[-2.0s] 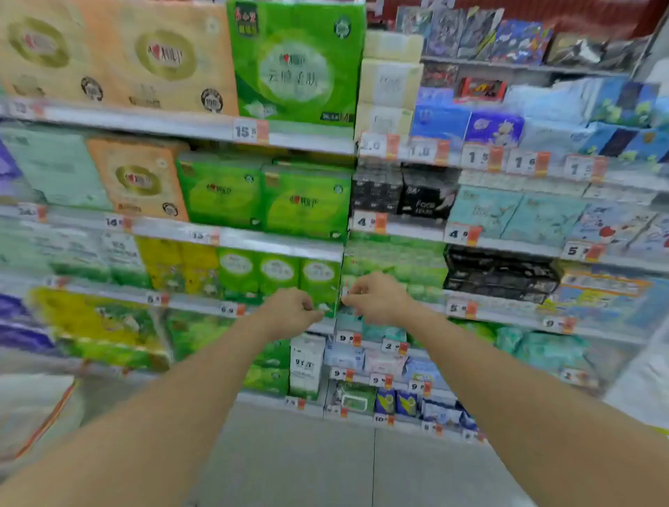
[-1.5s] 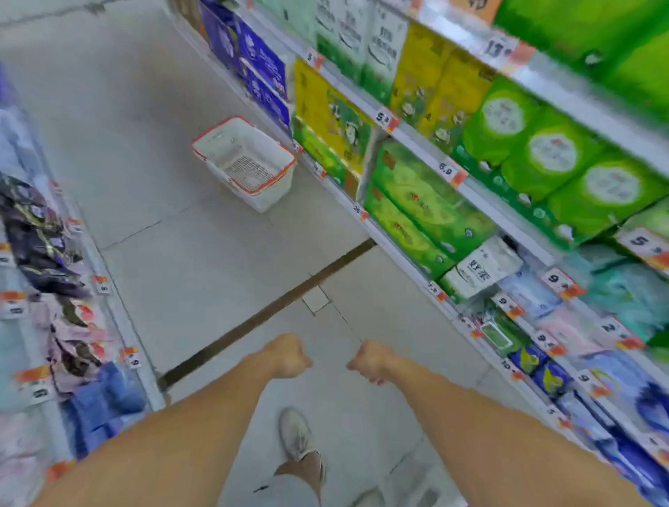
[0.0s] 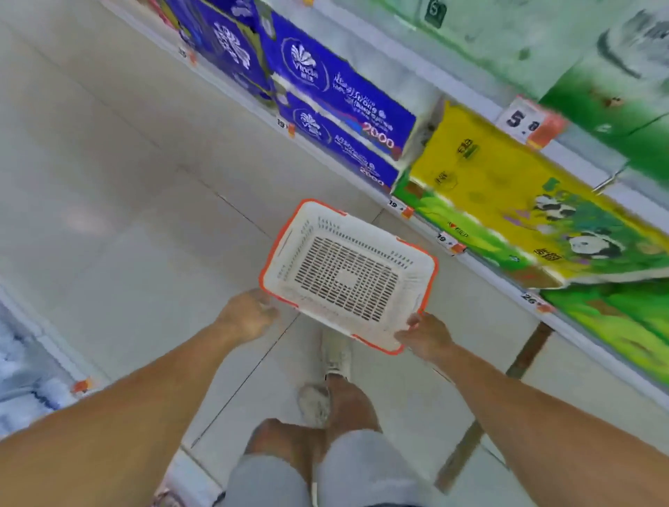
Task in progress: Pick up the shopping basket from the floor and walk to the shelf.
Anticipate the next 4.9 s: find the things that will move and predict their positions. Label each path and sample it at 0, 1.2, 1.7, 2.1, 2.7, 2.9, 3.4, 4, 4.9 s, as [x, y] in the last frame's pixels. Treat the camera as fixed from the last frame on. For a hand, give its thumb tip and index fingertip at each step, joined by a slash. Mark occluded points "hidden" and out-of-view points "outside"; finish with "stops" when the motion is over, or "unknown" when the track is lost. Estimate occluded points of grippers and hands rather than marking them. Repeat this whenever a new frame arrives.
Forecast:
white shopping basket with orange handles: [347, 277] outside hidden hidden outside outside outside outside outside
left hand: [278, 313]/[271, 308] [535, 250]/[542, 238] outside outside outside outside outside outside outside
right hand: [393, 337]/[407, 328] outside outside outside outside outside outside outside outside

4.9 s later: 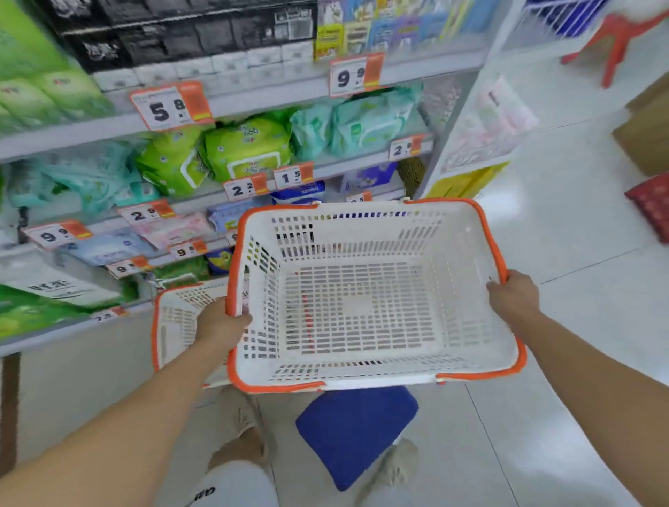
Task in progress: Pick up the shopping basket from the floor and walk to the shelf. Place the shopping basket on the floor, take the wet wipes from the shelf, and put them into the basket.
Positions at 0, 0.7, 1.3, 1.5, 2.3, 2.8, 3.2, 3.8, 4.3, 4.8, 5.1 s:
white shopping basket with orange handles: [368, 298] [377, 263] [371, 270] [369, 268] [329, 246] stops
teal wet wipes pack: [373, 121] [373, 121] [373, 121] [373, 121] [373, 121] [369, 124] [372, 134] [347, 190] [343, 247] hidden hidden
left hand: [248, 318]/[247, 314] [319, 292]/[311, 280] [320, 285]/[310, 288] [316, 269]/[303, 271] [309, 170]/[313, 175] [364, 135]/[344, 122] [365, 144]/[352, 110] [326, 171]/[302, 145] [310, 220]/[310, 218] [295, 209]/[296, 204] [244, 169]/[228, 158]
right hand: [492, 286]/[492, 289] [438, 252]/[440, 245] [417, 255]/[426, 256] [404, 246]/[413, 241] [357, 154]/[359, 141] [402, 93]/[405, 101] [388, 110]/[393, 97] [363, 168]/[370, 140] [354, 228]/[349, 222] [343, 211]/[346, 199] [279, 155]/[289, 113]

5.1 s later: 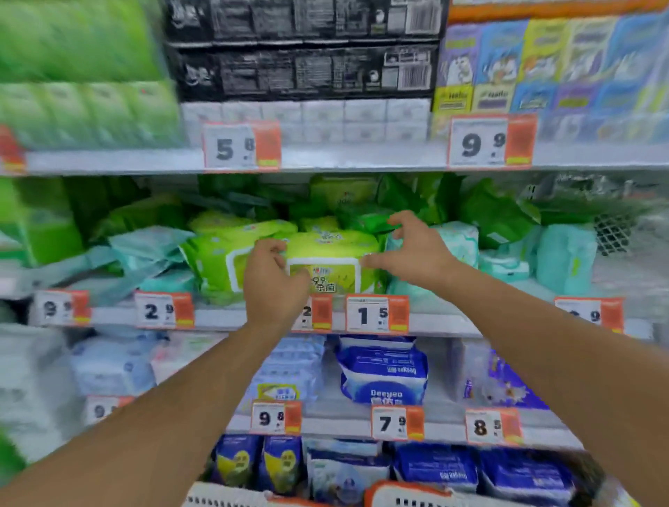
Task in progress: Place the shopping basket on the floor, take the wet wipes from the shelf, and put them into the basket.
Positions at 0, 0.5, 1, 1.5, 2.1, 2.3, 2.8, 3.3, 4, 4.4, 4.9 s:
large lime green wet wipes pack: [332, 263] [327, 266] [304, 237] [255, 460] hidden hidden hidden hidden outside stops
teal wet wipes pack: [452, 249] [452, 249] [452, 249] [452, 249] [452, 249] [423, 256] [427, 259] [421, 313] outside stops
small green wipes packet: hidden hidden hidden hidden hidden hidden hidden [332, 259] [332, 259] [324, 268] [261, 320]
left hand: [303, 272]/[288, 251] [306, 279]/[279, 268] [270, 259]/[255, 259] [171, 471]/[177, 467] [232, 304]/[230, 299] [301, 262]/[291, 254] [428, 263]/[385, 250] [370, 289]/[373, 297] [399, 413]/[391, 371] [313, 305]/[290, 268] [248, 284]/[279, 288]
right hand: [358, 260]/[386, 221] [340, 279]/[368, 229] [320, 246]/[347, 203] [265, 447]/[268, 435] [310, 341]/[306, 327] [384, 263]/[409, 235] [449, 223]/[455, 237] [463, 282]/[467, 277] [499, 427]/[511, 413] [329, 245]/[360, 249] [302, 307]/[254, 307]

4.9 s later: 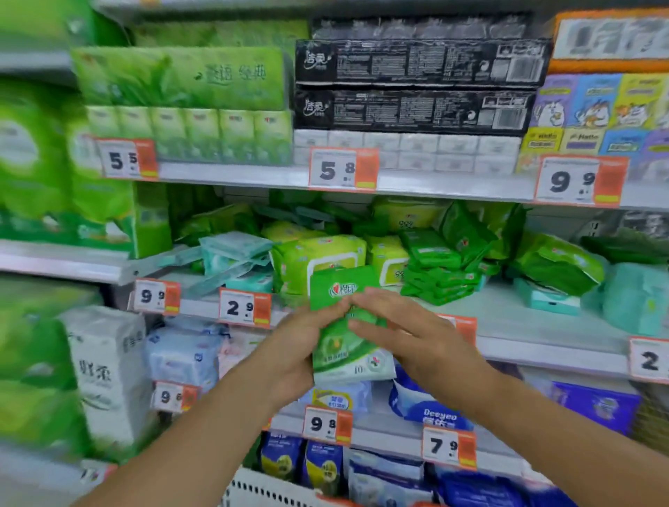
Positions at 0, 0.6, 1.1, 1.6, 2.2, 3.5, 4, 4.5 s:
small green wipes packet: [348, 325] outside stops
bunch of small green wipes packets: [441, 245] [441, 245] [437, 244] [431, 239] [409, 372] outside outside outside
left hand: [348, 291]/[367, 298] [254, 365]/[237, 342] [418, 330]/[396, 304] [422, 330]/[398, 303] [395, 392]/[398, 384] [293, 466]/[294, 469] [259, 404]/[246, 376] [431, 336]/[419, 308]
right hand: [398, 316]/[353, 312] [316, 420]/[320, 408] [425, 276]/[453, 223] [453, 251]/[437, 231] [430, 382]/[398, 382] [377, 463]/[367, 494] [345, 427]/[349, 403] [439, 279]/[468, 262]

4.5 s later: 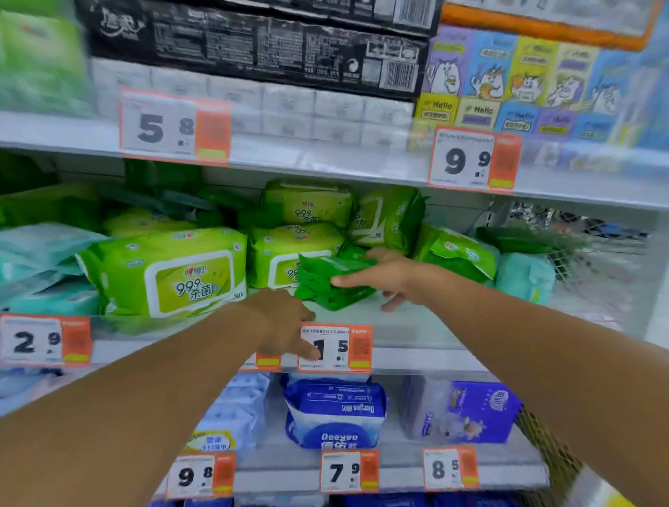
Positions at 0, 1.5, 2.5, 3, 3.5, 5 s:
pair of small green wipes packets: [334, 278] [323, 290] outside outside hidden hidden
large lime green wet wipes pack: [457, 254] [457, 254] [457, 254] [457, 254] [457, 254] [431, 417]
left hand: [322, 353]/[312, 316] [317, 355]/[299, 330] outside/[223, 458] outside/[50, 488] [395, 368]/[385, 300] [332, 271]/[347, 306]
right hand: [331, 281]/[368, 258] [340, 296]/[329, 278] [260, 436]/[244, 452] [219, 465]/[191, 480] [431, 331]/[465, 289] [541, 431]/[454, 393]

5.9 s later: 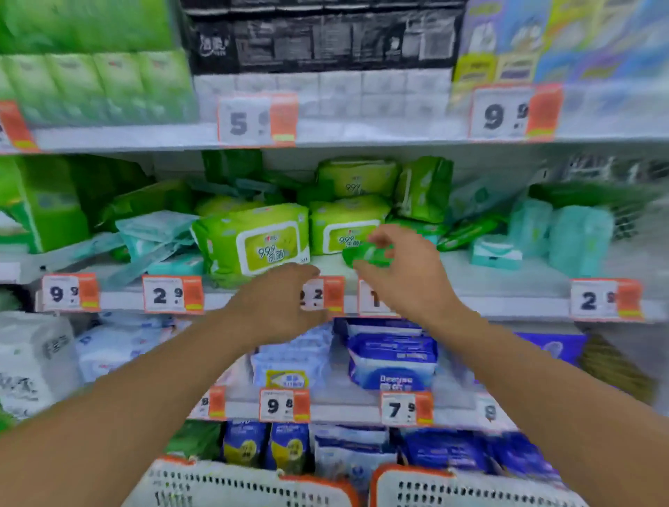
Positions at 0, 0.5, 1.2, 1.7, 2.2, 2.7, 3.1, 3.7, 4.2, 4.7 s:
large lime green wet wipes pack: [424, 189] [421, 179] [436, 259] [297, 362] hidden hidden hidden hidden outside outside
teal wet wipes pack: [580, 240] [580, 240] [580, 240] [580, 240] [580, 240] [564, 230] [577, 235] [384, 261] [389, 382] [464, 401]
left hand: [334, 313]/[321, 265] [373, 312]/[363, 272] [360, 264]/[360, 263] [264, 340]/[259, 318] [423, 316]/[394, 282] [465, 308]/[447, 283] [471, 306]/[458, 274] [384, 217]/[401, 225] [376, 301]/[387, 324] [454, 453]/[456, 411]
right hand: [355, 263]/[369, 237] [396, 177]/[448, 169] [483, 257]/[457, 244] [334, 344]/[312, 343] [434, 259]/[439, 263] [535, 222]/[592, 213] [556, 227]/[592, 225] [398, 313]/[437, 226] [396, 370]/[374, 355] [506, 350]/[477, 347]

